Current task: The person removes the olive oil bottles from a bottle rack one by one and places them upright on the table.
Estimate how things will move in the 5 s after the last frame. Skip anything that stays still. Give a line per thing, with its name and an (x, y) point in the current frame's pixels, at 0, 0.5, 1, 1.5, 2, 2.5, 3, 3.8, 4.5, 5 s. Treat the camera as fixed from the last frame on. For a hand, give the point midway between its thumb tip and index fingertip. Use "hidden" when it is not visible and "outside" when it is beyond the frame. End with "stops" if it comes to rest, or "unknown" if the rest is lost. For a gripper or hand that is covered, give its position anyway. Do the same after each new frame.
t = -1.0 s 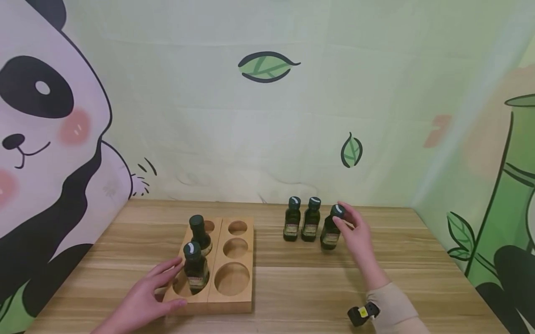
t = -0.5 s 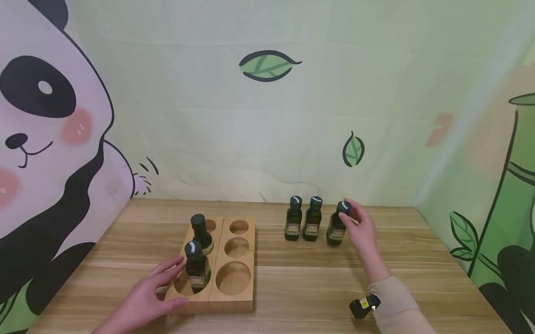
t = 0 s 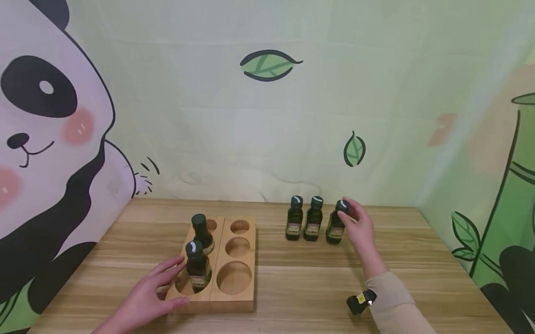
right hand: (333, 202) (331, 201) (331, 201) (331, 200) (332, 200) (337, 203) (342, 211) (325, 218) (291, 229) (265, 232)

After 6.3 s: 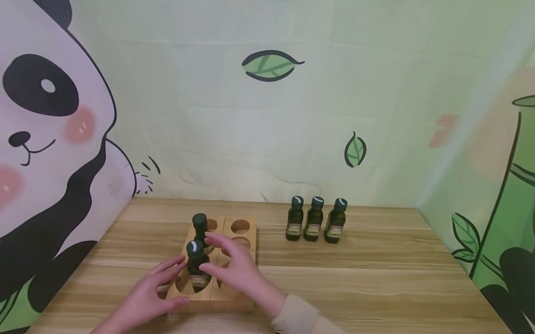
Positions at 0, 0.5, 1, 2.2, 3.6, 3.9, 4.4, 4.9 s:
dark green olive oil bottle with marked cap: (198, 266) (198, 266) (198, 267) (198, 260) (276, 238) (287, 240) (294, 241) (295, 243)
right hand: (205, 241) (197, 240) (196, 241) (199, 234) (274, 215) (284, 216) (291, 218) (292, 220)

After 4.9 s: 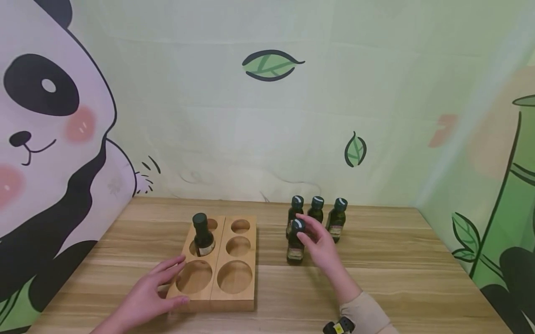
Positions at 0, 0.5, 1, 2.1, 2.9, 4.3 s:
right hand: (292, 220) (292, 220) (293, 221) (304, 223) (279, 231) (220, 223)

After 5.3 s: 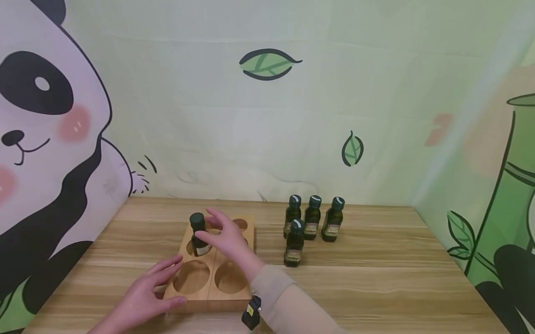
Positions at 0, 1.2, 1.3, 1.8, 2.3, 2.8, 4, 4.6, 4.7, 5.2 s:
dark round olive oil bottle with plain cap: (200, 236) (200, 236) (200, 237) (200, 228) (221, 225) (250, 234) (324, 248) stops
right hand: (204, 215) (197, 216) (197, 215) (200, 206) (221, 203) (247, 212) (319, 225) (319, 223) stops

